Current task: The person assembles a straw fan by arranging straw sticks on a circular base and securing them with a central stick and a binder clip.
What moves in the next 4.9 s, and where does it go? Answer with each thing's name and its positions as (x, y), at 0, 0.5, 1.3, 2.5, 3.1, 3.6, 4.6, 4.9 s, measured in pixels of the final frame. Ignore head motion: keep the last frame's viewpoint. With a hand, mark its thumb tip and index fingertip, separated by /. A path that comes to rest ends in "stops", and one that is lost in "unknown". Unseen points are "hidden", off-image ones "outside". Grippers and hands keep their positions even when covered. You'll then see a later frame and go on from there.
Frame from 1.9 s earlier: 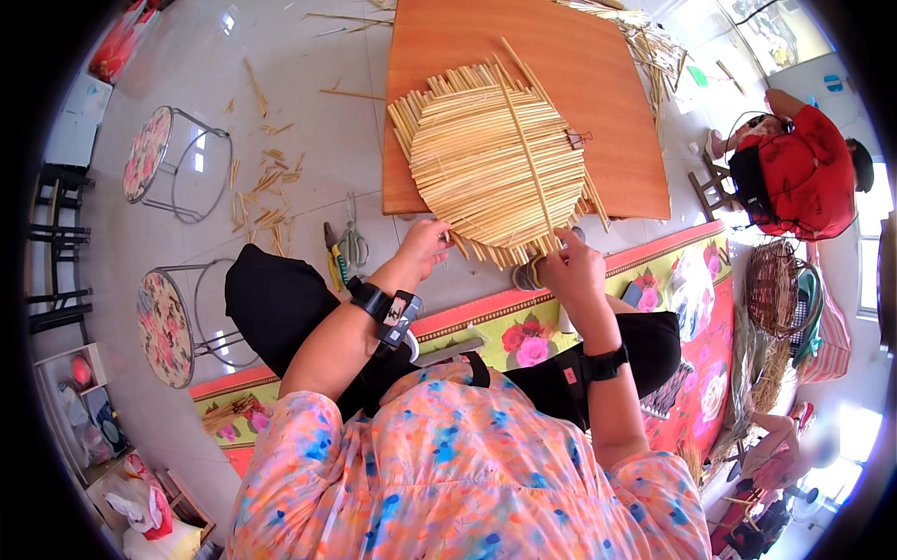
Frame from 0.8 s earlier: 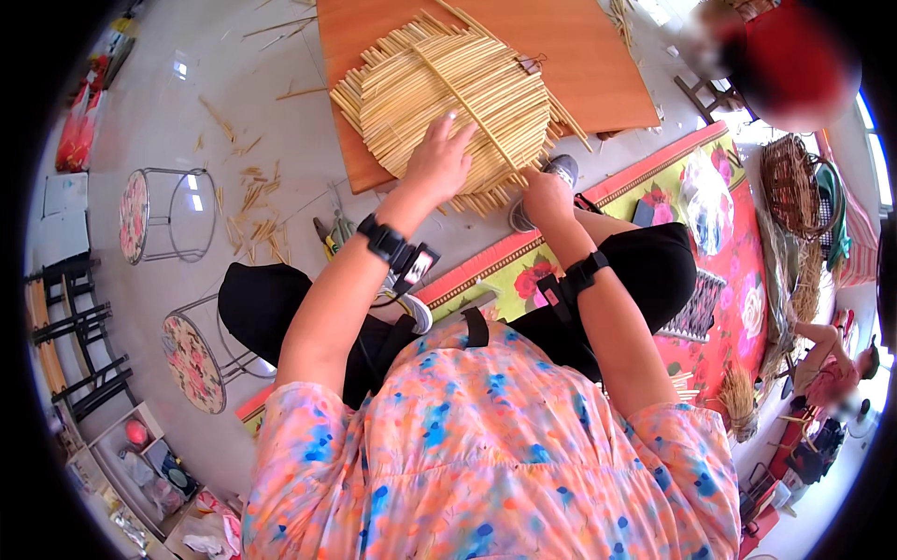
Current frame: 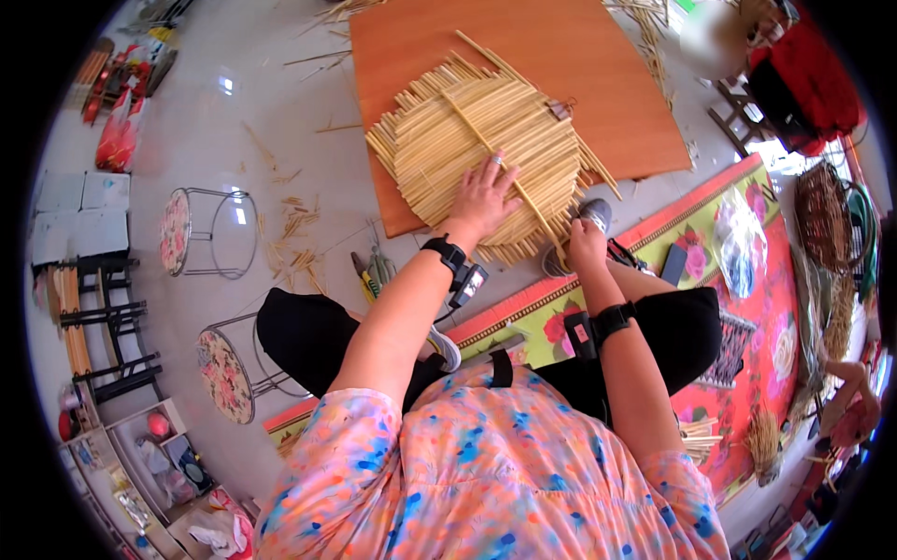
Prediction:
long straw stick: (505, 168) (487, 172) (474, 182) (475, 179) (476, 177) (472, 164) (458, 147) (460, 148)
left hand: (517, 200)/(514, 166) (504, 210)/(500, 176) (483, 212)/(483, 180) (486, 213)/(482, 181) (484, 207)/(477, 164) (471, 221)/(461, 198) (438, 221)/(441, 197) (440, 223)/(441, 198)
right hand: (572, 217)/(576, 219) (540, 243)/(538, 247) (522, 270)/(516, 272) (513, 272)/(507, 278) (495, 264)/(495, 269) (454, 252)/(451, 259) (463, 182)/(463, 158) (454, 165)/(459, 132)

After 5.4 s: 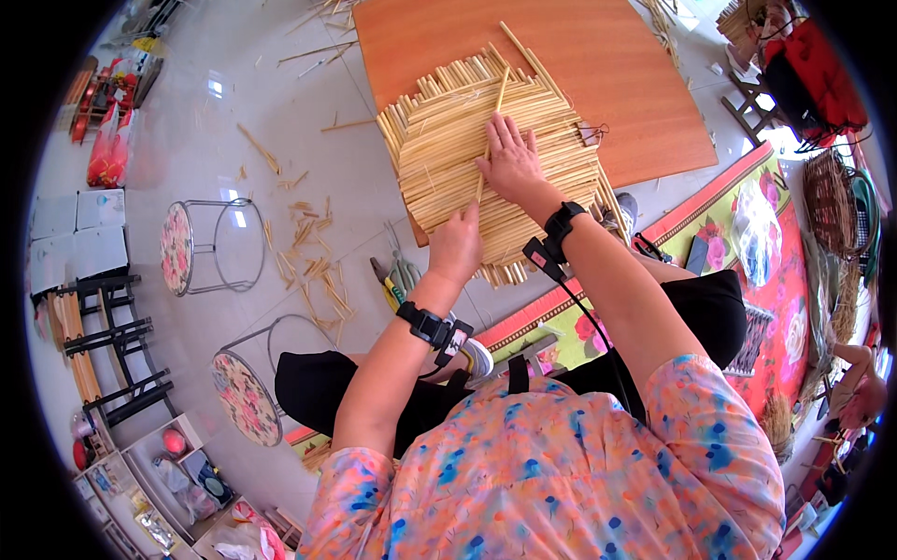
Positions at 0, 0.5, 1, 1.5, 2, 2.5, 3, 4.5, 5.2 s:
long straw stick: (488, 148) (488, 154) (485, 175) (488, 166) (486, 164) (481, 170) (467, 179) (495, 171) (500, 185)
left hand: (472, 230)/(473, 202) (474, 232)/(473, 205) (460, 256)/(454, 254) (473, 271)/(459, 266) (473, 268)/(460, 267) (491, 267)/(482, 272) (518, 267)/(515, 273) (459, 140)/(435, 111) (462, 143)/(434, 113)
right hand: (478, 158)/(491, 122) (481, 160)/(492, 118) (481, 160)/(492, 117) (483, 164)/(493, 121) (483, 163)/(492, 121) (517, 181)/(525, 181) (523, 246)/(524, 241) (568, 251)/(572, 253) (561, 251)/(566, 255)

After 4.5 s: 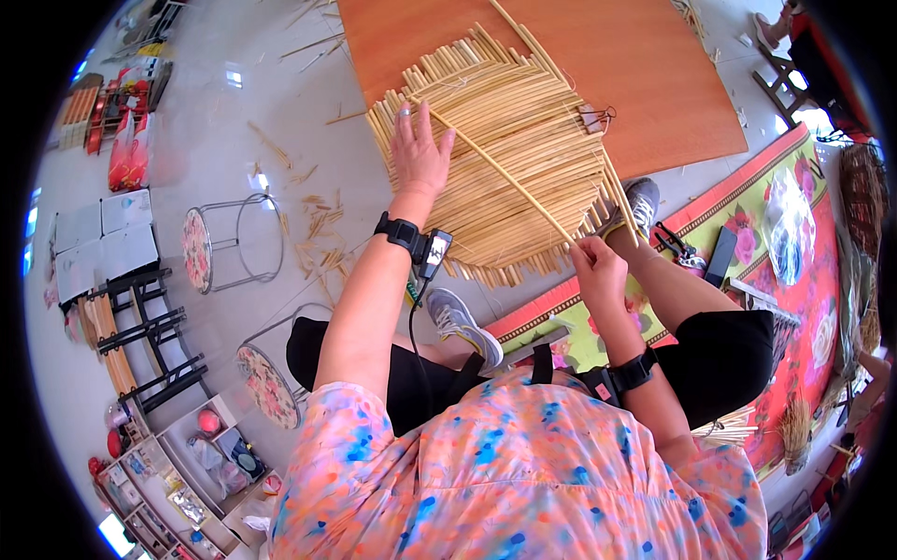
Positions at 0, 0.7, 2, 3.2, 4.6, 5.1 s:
right hand: (573, 249)/(579, 250) (566, 248)/(573, 252) (587, 233)/(588, 238) (584, 223)/(588, 236) (591, 221)/(598, 232) (591, 222)/(598, 232)

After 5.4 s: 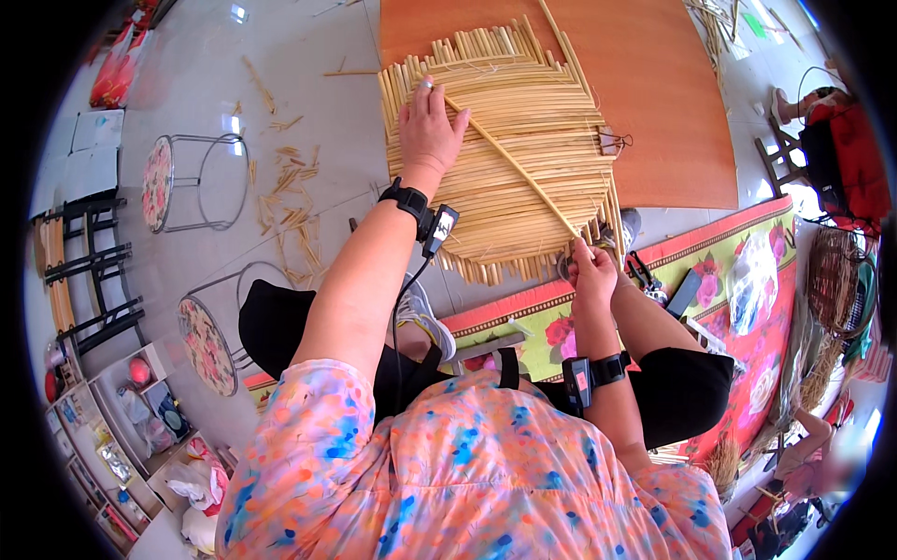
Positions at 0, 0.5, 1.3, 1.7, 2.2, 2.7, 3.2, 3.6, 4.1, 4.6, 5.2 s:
right hand: (578, 239)/(582, 249) (580, 237)/(582, 249) (576, 236)/(580, 249) (577, 237)/(586, 247) (573, 258)/(582, 259) (527, 264)/(568, 228) (524, 266)/(572, 229) (515, 248)/(564, 215) (487, 211)/(523, 171) (471, 193)/(512, 150) unknown

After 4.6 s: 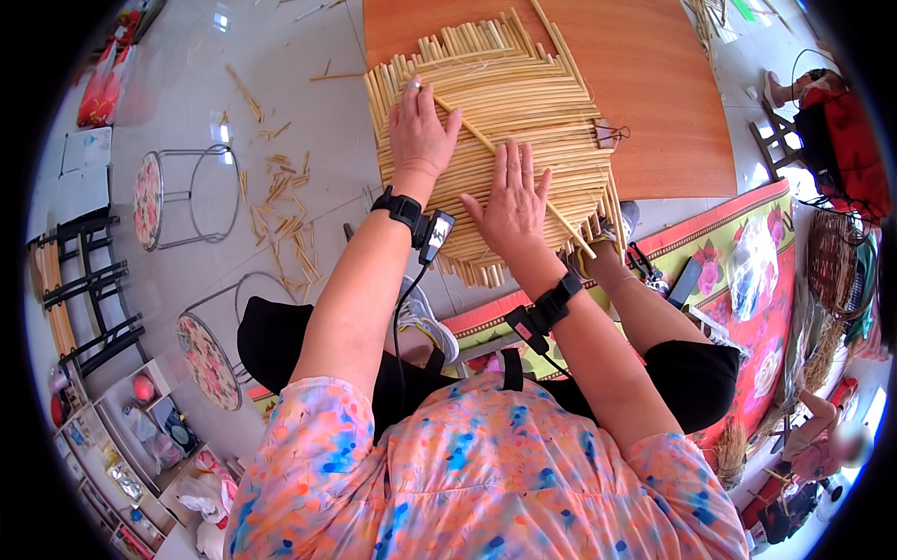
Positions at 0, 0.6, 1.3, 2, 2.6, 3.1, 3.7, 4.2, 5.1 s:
left hand: (458, 111)/(429, 85) (453, 112)/(428, 85) (486, 152)/(475, 120) (482, 144)/(471, 119) (489, 149)/(475, 126) (490, 149)/(474, 125) (485, 146)/(471, 122) (486, 144)/(472, 121) (491, 150)/(474, 124)

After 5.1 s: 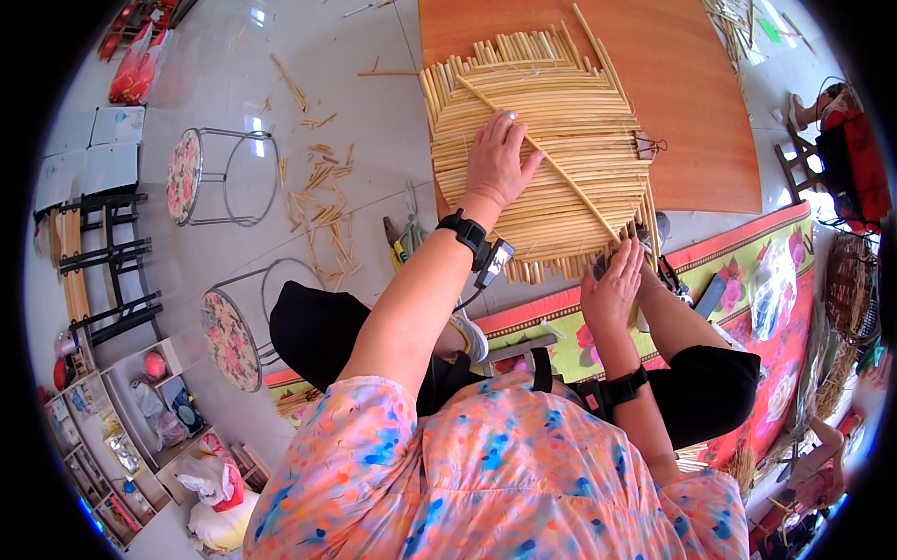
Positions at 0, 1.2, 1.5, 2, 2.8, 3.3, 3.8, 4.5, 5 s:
right hand: (591, 273)/(631, 240) (583, 266)/(616, 227) (555, 223)/(583, 181) (545, 203)/(570, 163) unknown

